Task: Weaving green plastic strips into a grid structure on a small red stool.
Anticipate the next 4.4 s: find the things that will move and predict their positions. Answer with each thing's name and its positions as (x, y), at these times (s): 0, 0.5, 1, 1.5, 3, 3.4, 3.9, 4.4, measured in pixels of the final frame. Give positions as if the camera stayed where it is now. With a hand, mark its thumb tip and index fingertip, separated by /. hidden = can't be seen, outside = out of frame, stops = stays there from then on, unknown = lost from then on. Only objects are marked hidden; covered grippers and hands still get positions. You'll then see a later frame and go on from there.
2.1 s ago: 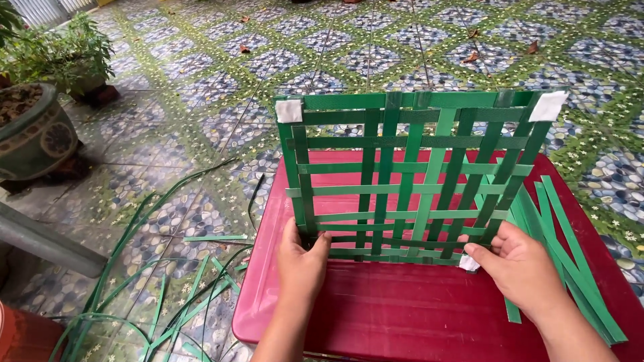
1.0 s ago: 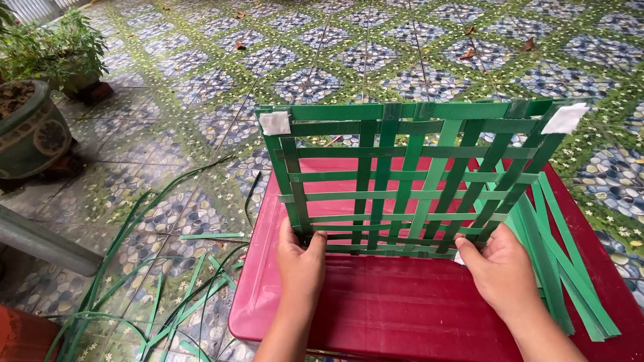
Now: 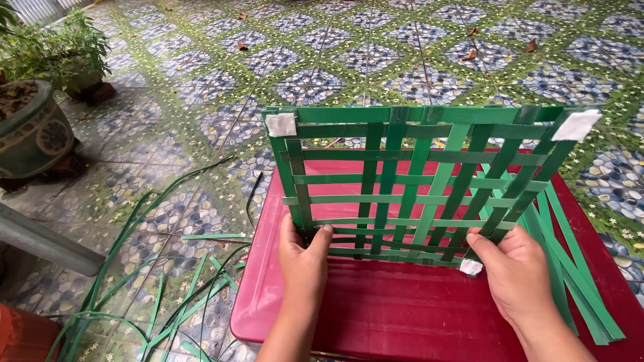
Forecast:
woven green plastic strip grid: (413, 188) (409, 191) (411, 201) (410, 200) (408, 204) (408, 203) (407, 202) (409, 212)
left hand: (328, 228)/(319, 211) (325, 228)/(319, 214) (322, 222)/(313, 225) (322, 222)/(314, 218) (313, 213)/(309, 213) (314, 216)/(309, 219) (311, 213)/(308, 220) (311, 201)/(300, 197)
right hand: (471, 236)/(471, 226) (477, 237)/(471, 220) (488, 230)/(482, 223) (483, 233)/(480, 231) (495, 227)/(492, 226) (492, 228)/(487, 226) (493, 230)/(486, 226) (533, 211)/(536, 191)

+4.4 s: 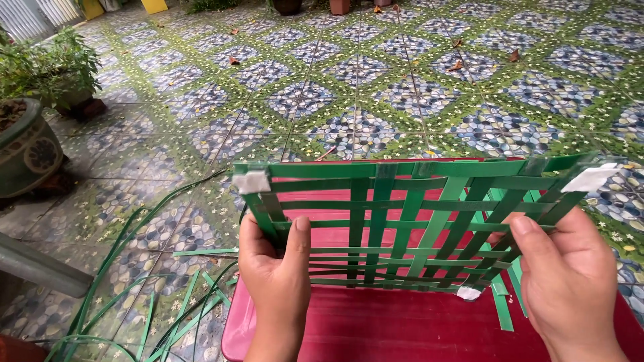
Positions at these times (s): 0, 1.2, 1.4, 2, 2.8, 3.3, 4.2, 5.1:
woven green plastic strip grid: (399, 227) (401, 224) (401, 224) (402, 227) (403, 232) (404, 227) (399, 216) (359, 195)
left hand: (300, 219)/(289, 214) (300, 222)/(295, 211) (300, 224)/(294, 207) (299, 225)/(296, 220) (295, 205)/(293, 211) (300, 209)/(297, 202) (290, 216)/(277, 200) (353, 250)/(353, 219)
right hand: (521, 223)/(523, 203) (507, 228)/(503, 230) (505, 228)/(501, 231) (503, 231)/(503, 227) (535, 213)/(529, 206) (520, 217)/(515, 215) (495, 234)/(487, 215) (428, 286)/(408, 260)

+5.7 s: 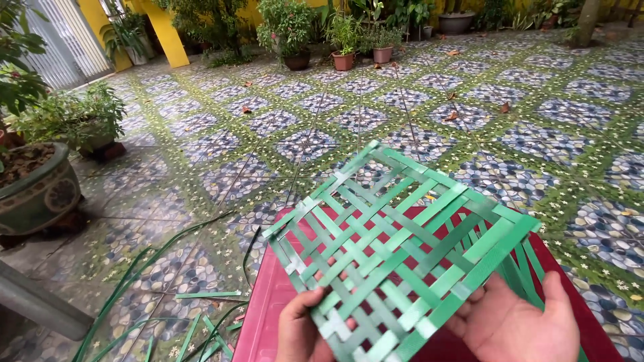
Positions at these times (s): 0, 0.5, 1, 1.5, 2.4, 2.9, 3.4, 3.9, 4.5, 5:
woven green plastic strip grid: (384, 246) (413, 284) (388, 272) (548, 259) hidden outside hidden outside (432, 291) (414, 248)
left hand: (323, 292)/(334, 262) (303, 293)/(339, 282) (250, 270)/(298, 265) (340, 283)/(376, 282) (342, 290)/(358, 282) (340, 294)/(358, 287) (336, 291)/(353, 285) (348, 289)/(365, 284) (329, 297)/(338, 277) (312, 277)/(311, 273)
right hand: (543, 263)/(451, 249) (540, 260)/(459, 254) (502, 270)/(473, 266) outside unknown

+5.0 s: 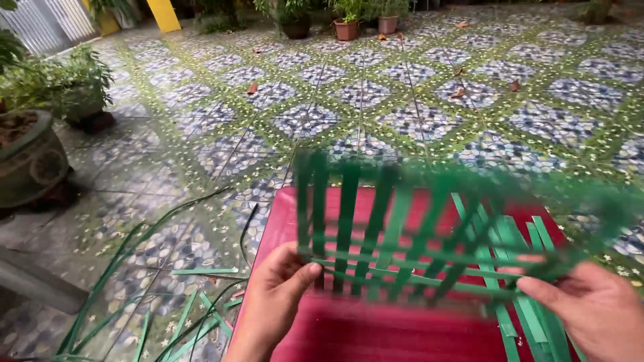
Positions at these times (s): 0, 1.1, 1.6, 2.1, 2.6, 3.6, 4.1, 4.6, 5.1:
woven green plastic strip grid: (433, 236) (400, 265) (396, 263) (400, 260) (380, 198) (421, 222) (418, 242) (409, 221) (369, 274)
left hand: (317, 265)/(316, 260) (317, 262)/(323, 263) (306, 261)/(318, 261) (316, 276)/(331, 266) (335, 279)/(335, 243) (320, 276)/(341, 261) (316, 284)/(330, 278) (292, 274)/(300, 289) (297, 262)/(285, 235)
right hand: (522, 284)/(513, 263) (503, 271)/(501, 254) (508, 274)/(502, 256) (511, 277)/(505, 253) (530, 263)/(466, 255) (457, 287)/(443, 261) (548, 295)/(487, 253) (451, 286)/(486, 295) (450, 325)/(451, 350)

